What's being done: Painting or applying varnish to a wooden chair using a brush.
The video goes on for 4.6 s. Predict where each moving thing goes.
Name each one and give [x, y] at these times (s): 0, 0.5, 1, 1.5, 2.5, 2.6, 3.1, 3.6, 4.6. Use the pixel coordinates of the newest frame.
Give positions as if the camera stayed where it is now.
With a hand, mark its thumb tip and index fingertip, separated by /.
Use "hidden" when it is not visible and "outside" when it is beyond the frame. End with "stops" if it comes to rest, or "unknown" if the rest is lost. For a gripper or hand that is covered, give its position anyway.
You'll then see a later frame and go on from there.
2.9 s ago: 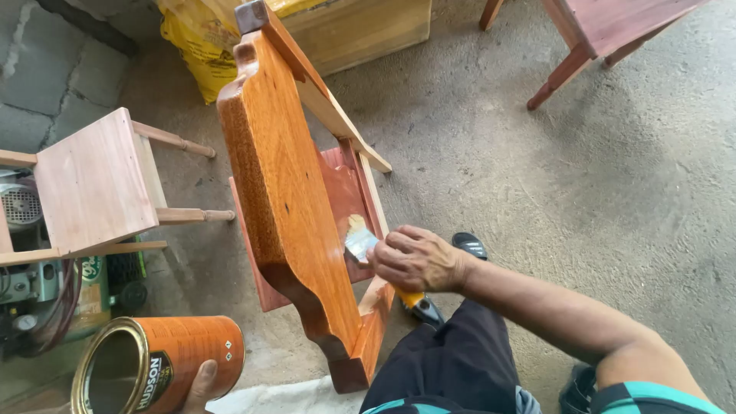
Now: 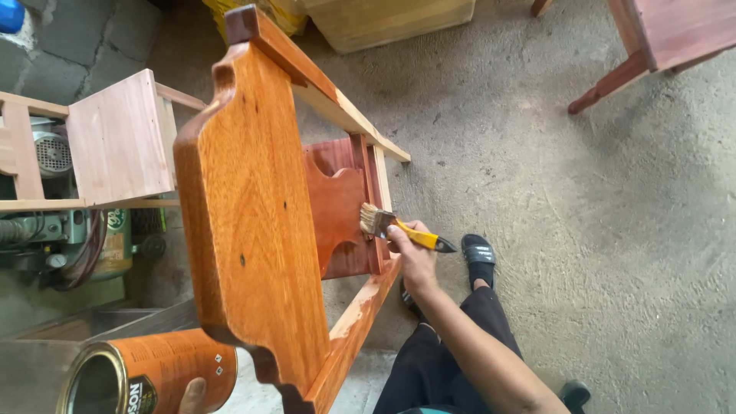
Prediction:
orange Hudson varnish can: hidden hidden hidden [210, 312] [196, 326] [191, 325] [191, 320] [196, 313] [201, 318]
yellow-handled paintbrush: [405, 232] [385, 260] [420, 212] [410, 218] hidden hidden [403, 215] [390, 232] [398, 212]
right hand: [389, 232]/[392, 235] [384, 262]/[381, 258] [406, 221]/[409, 215] [408, 210]/[406, 219] [387, 224]/[380, 222] [388, 238]/[381, 229] [387, 238]/[383, 238] [379, 233]/[388, 245] [391, 215]/[397, 216]

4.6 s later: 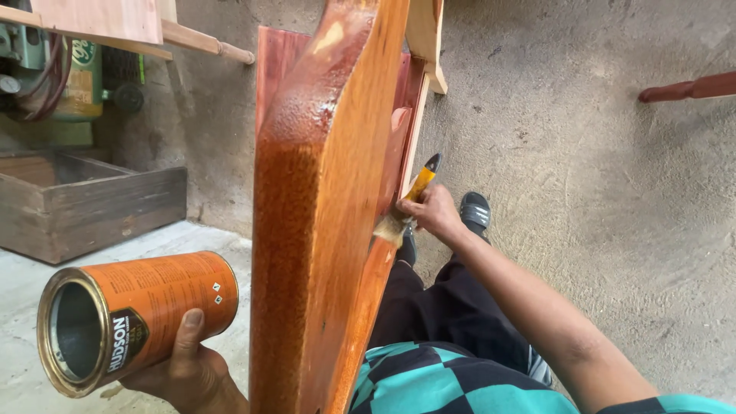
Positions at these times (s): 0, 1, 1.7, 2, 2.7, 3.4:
orange Hudson varnish can: [138, 316] [141, 318] [121, 329] [132, 319] [147, 289] [141, 290]
yellow-handled paintbrush: [408, 201] [419, 223] [403, 218] [405, 222] [449, 253] [458, 243]
left hand: [194, 311]/[102, 309] [200, 312]/[107, 311] [194, 313]/[132, 295] [190, 322]/[129, 303] [199, 290]/[115, 284] [194, 291]/[111, 283]
right hand: [399, 203]/[405, 205] [413, 228]/[414, 224] [398, 228]/[398, 225] [405, 231]/[403, 217] [415, 281]/[420, 273] [468, 244]/[457, 246]

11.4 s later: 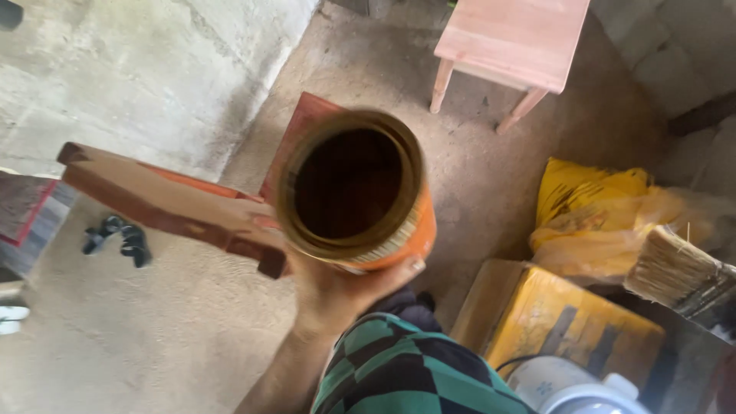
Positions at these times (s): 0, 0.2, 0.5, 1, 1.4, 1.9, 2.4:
orange Hudson varnish can: [357, 193] [371, 242] [349, 269] [289, 233] [194, 282] [66, 356] [8, 383]
yellow-handled paintbrush: hidden [586, 266] [392, 250] [304, 211] [182, 281] [30, 363] outside
left hand: [416, 263]/[338, 185] [402, 287]/[330, 215] [366, 298]/[294, 238] [320, 254]/[234, 228] [241, 283]/[144, 308] [116, 325]/[20, 401] [51, 337]/outside

